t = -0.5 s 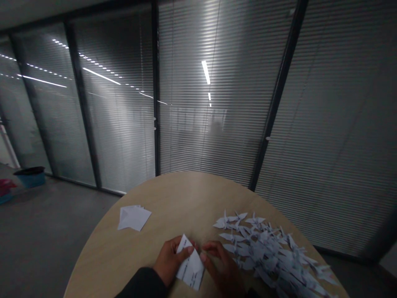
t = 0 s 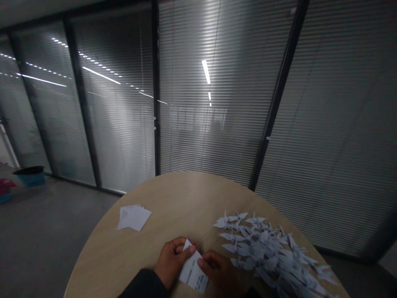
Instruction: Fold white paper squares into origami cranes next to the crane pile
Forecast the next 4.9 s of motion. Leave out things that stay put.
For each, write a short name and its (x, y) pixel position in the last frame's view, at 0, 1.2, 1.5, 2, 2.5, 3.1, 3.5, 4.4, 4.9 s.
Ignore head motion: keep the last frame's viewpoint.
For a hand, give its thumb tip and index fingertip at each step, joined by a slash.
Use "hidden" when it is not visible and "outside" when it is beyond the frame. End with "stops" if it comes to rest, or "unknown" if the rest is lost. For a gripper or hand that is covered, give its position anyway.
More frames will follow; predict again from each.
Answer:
white paper square with printed text: (193, 269) (189, 275) (191, 277) (190, 278) (192, 276) (191, 279) (192, 279) (196, 282) (192, 272)
left hand: (198, 248)/(196, 250) (189, 236)/(190, 254) (191, 237)/(188, 255) (190, 237)/(186, 259) (201, 255)/(193, 255) (193, 242)/(191, 261) (195, 242)/(193, 257) (201, 251)/(196, 262) (193, 241)/(189, 252)
right hand: (197, 258)/(199, 268) (196, 265)/(195, 274) (195, 266)/(198, 275) (195, 266)/(196, 277) (196, 264)/(197, 275) (195, 267)/(196, 278) (195, 265)/(197, 276) (200, 259)/(199, 270) (202, 259)/(201, 269)

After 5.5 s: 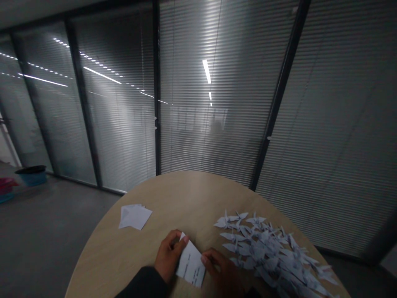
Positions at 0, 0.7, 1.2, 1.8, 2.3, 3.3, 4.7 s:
white paper square with printed text: (190, 262) (195, 261) (203, 268) (193, 254) (191, 250) (198, 253) (200, 257)
left hand: (191, 237)/(186, 245) (190, 235)/(186, 243) (201, 252)/(196, 259) (193, 241)/(193, 251) (192, 239)/(192, 249) (200, 255)/(201, 258) (201, 255)/(205, 266)
right hand: (203, 254)/(201, 266) (208, 249)/(206, 260) (213, 244)/(209, 250) (208, 255)/(199, 248) (199, 268)/(195, 265) (204, 255)/(207, 262) (204, 258)/(209, 247)

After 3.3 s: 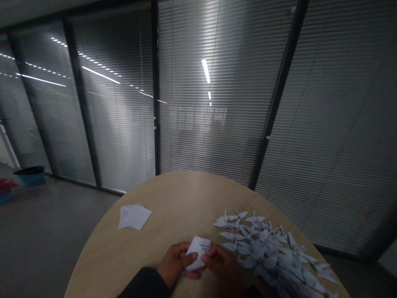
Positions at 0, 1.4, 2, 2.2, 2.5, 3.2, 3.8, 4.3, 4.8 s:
white paper square with printed text: (198, 252) (199, 257) (199, 257) (200, 255) (199, 258) (200, 261) (201, 256) stops
left hand: (200, 254)/(201, 258) (201, 254)/(205, 266) (202, 253)/(205, 266) (204, 258)/(206, 265) (205, 264)/(206, 272) (200, 256)/(194, 244) (191, 237)/(194, 240) (190, 236)/(194, 239) (189, 234)/(192, 241)
right hand: (204, 255)/(207, 262) (203, 257)/(209, 246) (204, 258)/(208, 247) (205, 258)/(209, 245) (202, 260)/(205, 238) (201, 264)/(203, 251) (202, 260)/(207, 249) stops

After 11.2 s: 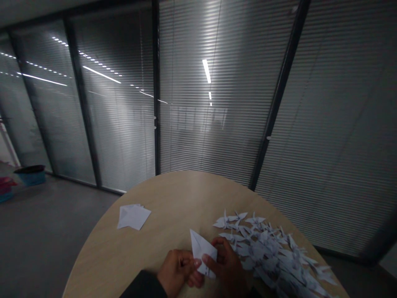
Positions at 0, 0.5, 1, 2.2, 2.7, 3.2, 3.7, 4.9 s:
white paper square with printed text: (203, 251) (204, 251) (196, 267) (192, 274) (193, 271) (201, 255) (203, 255) (205, 264)
left hand: (204, 257)/(201, 276) (200, 253)/(196, 271) (195, 249)/(191, 262) (189, 239)/(183, 255) (190, 240)/(189, 247) (200, 271)/(203, 239) (197, 256)/(200, 240) (200, 249)/(202, 263)
right hand: (203, 255)/(211, 247) (203, 255)/(208, 246) (195, 273)/(199, 258) (194, 290)/(195, 276) (193, 283)/(195, 272) (203, 251)/(203, 257) (203, 249)/(204, 257) (206, 250)/(210, 242)

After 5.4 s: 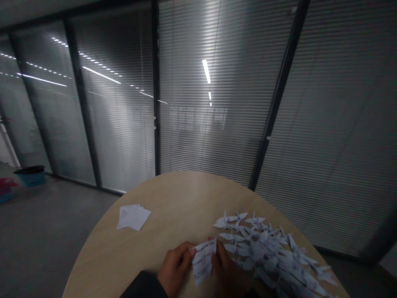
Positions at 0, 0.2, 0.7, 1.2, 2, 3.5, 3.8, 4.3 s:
white paper square with printed text: (204, 260) (201, 259) (196, 258) (201, 264) (196, 264) (182, 268) (183, 268) (188, 264)
left hand: (197, 248)/(200, 261) (193, 242)/(194, 252) (188, 237)/(188, 248) (194, 243)/(191, 254) (189, 239)/(190, 249) (183, 234)/(184, 250) (190, 243)/(184, 248) (193, 247)/(185, 248)

